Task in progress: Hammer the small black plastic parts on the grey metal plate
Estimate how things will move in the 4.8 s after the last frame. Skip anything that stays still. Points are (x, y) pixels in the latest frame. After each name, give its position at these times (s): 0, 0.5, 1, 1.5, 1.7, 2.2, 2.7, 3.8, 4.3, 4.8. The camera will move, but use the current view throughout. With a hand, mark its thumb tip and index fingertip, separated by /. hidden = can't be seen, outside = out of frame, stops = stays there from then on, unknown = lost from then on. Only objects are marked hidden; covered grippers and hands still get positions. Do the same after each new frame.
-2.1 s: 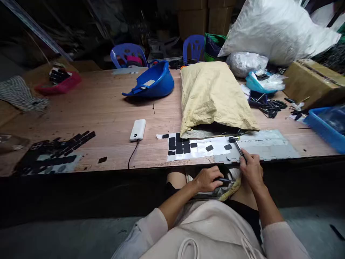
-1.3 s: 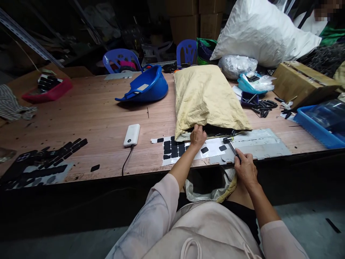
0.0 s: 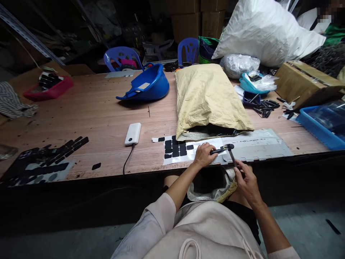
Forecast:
small hammer: (233, 160) (229, 161) (226, 161) (236, 152) (236, 152) (236, 151) (236, 152) (233, 160) (229, 161) (235, 155)
left hand: (216, 154)/(215, 151) (216, 153)/(216, 151) (216, 153)/(216, 151) (216, 151)/(216, 150) (215, 150)/(215, 149) (207, 181)/(206, 186) (217, 135)/(219, 137) (216, 154)/(215, 151) stops
right hand: (235, 168)/(233, 160) (231, 168)/(229, 159) (229, 168)/(226, 159) (239, 159)/(238, 152) (239, 159)/(239, 152) (239, 159)/(238, 151) (239, 160)/(238, 152) (234, 169)/(233, 159) (229, 170)/(228, 159) (237, 163)/(235, 154)

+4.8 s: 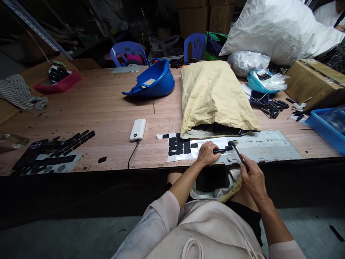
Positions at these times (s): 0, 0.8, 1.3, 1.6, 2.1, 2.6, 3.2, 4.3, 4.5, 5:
small hammer: (240, 155) (242, 152) (242, 152) (242, 153) (242, 153) (243, 157) (233, 162) (242, 157) stops
black plastic strip: (219, 151) (225, 176) hidden hidden hidden hidden hidden hidden hidden hidden
black plastic strip: hidden hidden hidden hidden (219, 151) (220, 151) (221, 152) (220, 152) (221, 153) (212, 181)
left hand: (219, 154)/(218, 151) (226, 179)/(225, 174) (223, 167)/(223, 168) (207, 129)/(205, 128) (217, 153)/(215, 152) (220, 153)/(220, 150) (220, 154)/(220, 151) (218, 154)/(219, 151) (218, 156)/(219, 152) (213, 186)/(215, 182)
right hand: (241, 163)/(239, 154) (245, 161)/(244, 153) (245, 161)/(244, 153) (245, 161)/(244, 153) (244, 161)/(244, 153) (241, 166)/(241, 159) (233, 171)/(232, 159) (244, 167)/(244, 156) stops

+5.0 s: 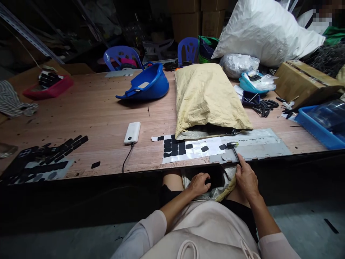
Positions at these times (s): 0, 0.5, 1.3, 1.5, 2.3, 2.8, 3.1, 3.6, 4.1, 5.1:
small hammer: (236, 155) (235, 155) (238, 156) (234, 159) (223, 160) (238, 153) stops
black plastic strip: hidden hidden (215, 150) (215, 150) (213, 150) (215, 150) (216, 148) (221, 171) hidden hidden
left hand: (210, 185)/(211, 181) (211, 131)/(211, 132) (214, 153)/(214, 149) (214, 153)/(214, 150) (215, 152)/(215, 149) (215, 152)/(214, 150) (214, 149)/(215, 149) (218, 172)/(219, 170) (220, 175)/(220, 178) (212, 152)/(212, 149)
right hand: (239, 165)/(238, 154) (238, 166)/(237, 155) (238, 166)/(239, 154) (233, 169)/(235, 156) (224, 170)/(222, 157) (240, 164)/(240, 154) stops

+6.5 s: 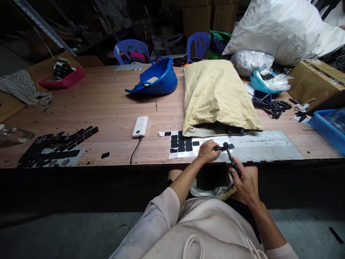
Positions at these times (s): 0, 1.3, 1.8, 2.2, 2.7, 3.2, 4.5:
small hammer: (231, 159) (243, 153) (243, 153) (243, 154) (243, 154) (239, 159) (239, 155)
black plastic strip: (220, 149) (222, 176) hidden hidden hidden hidden hidden
left hand: (219, 151)/(219, 148) (219, 176)/(220, 175) (228, 164)/(228, 164) unknown
right hand: (232, 168)/(231, 156) (246, 165)/(246, 155) (245, 166)/(245, 155) (245, 166)/(245, 155) (245, 166)/(245, 154) (239, 169)/(240, 157) (242, 166)/(241, 156)

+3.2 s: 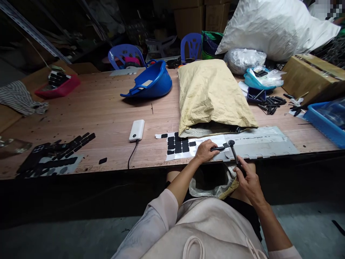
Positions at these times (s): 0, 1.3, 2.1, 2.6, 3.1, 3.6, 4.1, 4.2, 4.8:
black plastic strip: (217, 149) (218, 144) (218, 144) (216, 180) hidden hidden hidden hidden hidden
left hand: (218, 152)/(217, 148) (214, 143)/(215, 149) (214, 142)/(214, 149) (215, 182)/(214, 180) (220, 149)/(219, 149) (212, 129)/(213, 126) (218, 150)/(218, 146) stops

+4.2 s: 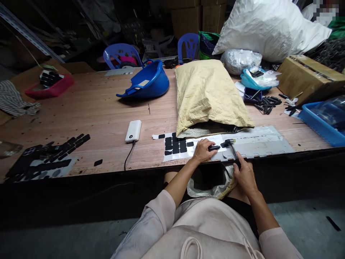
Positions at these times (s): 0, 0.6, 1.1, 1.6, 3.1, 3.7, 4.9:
small hammer: (234, 153) (230, 158) (227, 158) (236, 153) (235, 152) (234, 153) (229, 158)
black plastic strip: hidden hidden hidden hidden (236, 130) (223, 133) (216, 148)
left hand: (216, 151)/(216, 146) (216, 150)/(217, 146) (216, 150)/(217, 147) (215, 150)/(216, 147) (237, 133)/(233, 130) (222, 136)/(221, 134) (218, 149)/(218, 146)
right hand: (236, 163)/(236, 152) (230, 166)/(231, 155) (227, 167)/(226, 155) (237, 163)/(237, 152) (238, 164)/(237, 152) (238, 164)/(236, 152) (230, 165)/(228, 154)

